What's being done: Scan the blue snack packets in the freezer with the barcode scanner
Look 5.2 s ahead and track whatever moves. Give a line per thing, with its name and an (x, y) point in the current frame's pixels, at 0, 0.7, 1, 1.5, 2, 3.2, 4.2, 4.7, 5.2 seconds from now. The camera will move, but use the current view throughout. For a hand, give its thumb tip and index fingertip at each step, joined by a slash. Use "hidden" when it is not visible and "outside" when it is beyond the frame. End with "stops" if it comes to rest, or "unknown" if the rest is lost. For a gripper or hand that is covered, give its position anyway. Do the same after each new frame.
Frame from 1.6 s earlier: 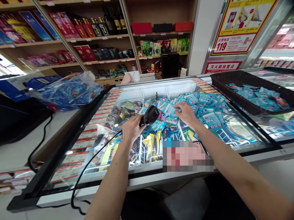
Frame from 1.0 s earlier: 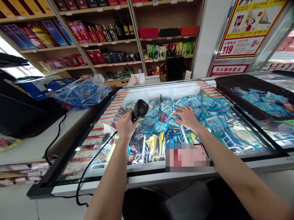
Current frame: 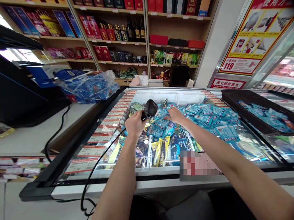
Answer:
black barcode scanner: (149, 111) (163, 117) (167, 119) (170, 120) (171, 121) (160, 114) (156, 112) stops
blue snack packet: (163, 114) (186, 111) (185, 112) (184, 113) (184, 113) (187, 114) hidden hidden hidden
blue snack packet: hidden hidden hidden hidden hidden (163, 122) (163, 122) (164, 122) (169, 118)
left hand: (147, 118)/(144, 111) (159, 123)/(158, 116) (162, 125)/(162, 118) (165, 126)/(165, 119) (166, 127)/(165, 120) (157, 121)/(154, 115) (155, 119)/(151, 114) stops
right hand: (164, 118)/(168, 113) (194, 112)/(193, 108) (193, 113)/(192, 110) (192, 113)/(191, 110) (192, 113)/(191, 110) (195, 114)/(195, 110) (172, 122)/(168, 118) (171, 121)/(170, 121) (168, 125)/(173, 113)

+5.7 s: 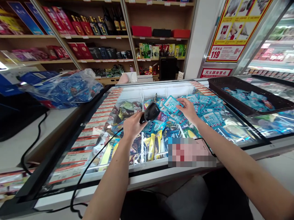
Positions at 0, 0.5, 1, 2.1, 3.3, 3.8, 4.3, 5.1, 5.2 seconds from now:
black barcode scanner: (150, 113) (157, 115) (158, 116) (159, 116) (150, 112) (139, 108) (142, 110) (165, 112) (166, 112)
blue snack packet: hidden hidden hidden hidden (148, 126) (148, 126) (159, 114) (178, 104) (179, 104)
left hand: (147, 121)/(145, 114) (152, 123)/(152, 116) (152, 123)/(152, 117) (153, 123)/(152, 116) (146, 119)/(144, 113) (139, 116)/(134, 110) (141, 117)/(137, 111) (160, 119)/(159, 113) (161, 118)/(160, 112)
right hand: (177, 106)/(177, 101) (177, 106)/(176, 102) (177, 106)/(176, 102) (179, 104)/(179, 101) (178, 106)/(176, 105) (150, 126)/(155, 121) (164, 115)/(164, 109) (186, 104)/(184, 100) (186, 104)/(184, 100)

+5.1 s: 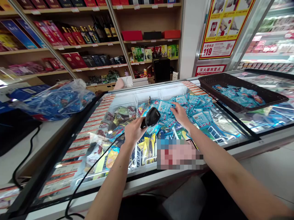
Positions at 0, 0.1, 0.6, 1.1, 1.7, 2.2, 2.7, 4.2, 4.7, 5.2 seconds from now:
black barcode scanner: (151, 118) (152, 118) (154, 118) (155, 118) (156, 120) (158, 131) (163, 133) (167, 144) (161, 138) (171, 122)
left hand: (147, 125)/(145, 119) (148, 124)/(147, 118) (150, 125)/(149, 118) (150, 125)/(149, 118) (150, 127)/(150, 120) (153, 138)/(156, 129) (156, 142)/(162, 127) (147, 104)/(158, 130) (150, 144)/(147, 134) (166, 141)/(158, 133)
right hand: (172, 108)/(171, 104) (172, 108)/(171, 103) (172, 107)/(171, 103) (172, 108)/(171, 103) (173, 108)/(171, 102) (173, 109)/(172, 104) (172, 108)/(170, 103) (184, 91)/(182, 119) (189, 109)/(186, 138) (169, 136)/(162, 134)

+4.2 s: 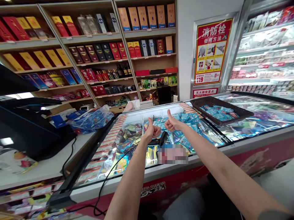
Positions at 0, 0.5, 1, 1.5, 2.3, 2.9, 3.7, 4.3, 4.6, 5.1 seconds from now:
black barcode scanner: (161, 140) (159, 141) (163, 127) (181, 118) (169, 118) (169, 117) (164, 125) stops
blue snack packet: hidden hidden hidden (157, 135) (156, 134) (156, 119) stops
left hand: (151, 119)/(156, 132) (152, 144)/(151, 139) (161, 139)/(157, 135) (154, 135)/(151, 132) (155, 131)/(152, 133) (154, 121)/(152, 122) (153, 123)/(151, 124) stops
right hand: (170, 112)/(169, 126) (174, 121)/(173, 138) (161, 134)/(159, 136) (178, 118)/(179, 121) (169, 121)/(171, 124) (171, 123)/(172, 121) (168, 128)/(168, 126) stops

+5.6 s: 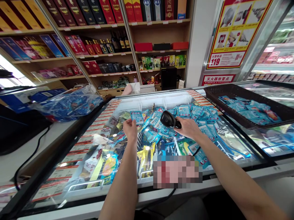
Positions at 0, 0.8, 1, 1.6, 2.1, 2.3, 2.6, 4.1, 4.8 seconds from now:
black barcode scanner: (170, 120) (179, 122) (178, 123) (172, 126) (172, 123) (172, 123) (172, 123) (170, 125) (173, 123)
blue snack packet: hidden (159, 125) (159, 124) (156, 121) (157, 119) (156, 119) (155, 119) (152, 113) (133, 124)
left hand: (135, 120)/(132, 120) (163, 127)/(159, 120) (164, 127)/(160, 120) (159, 122)/(155, 119) (153, 119)/(150, 118) (152, 118)/(149, 118) (151, 119)/(147, 113) (154, 118)/(151, 116) (142, 123)/(137, 118)
right hand: (175, 127)/(176, 122) (185, 127)/(183, 122) (184, 130)/(181, 124) (179, 135)/(175, 129) (179, 130)/(178, 124) (179, 130)/(178, 124) (178, 129)/(179, 124) (177, 132)/(176, 125) (179, 129)/(179, 124)

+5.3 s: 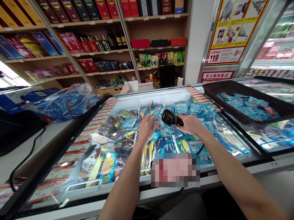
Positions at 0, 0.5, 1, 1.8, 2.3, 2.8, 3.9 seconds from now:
black barcode scanner: (171, 119) (171, 119) (170, 120) (168, 124) stops
blue snack packet: (156, 123) (156, 123) (154, 120) (150, 116) (150, 115) (150, 115) (135, 118)

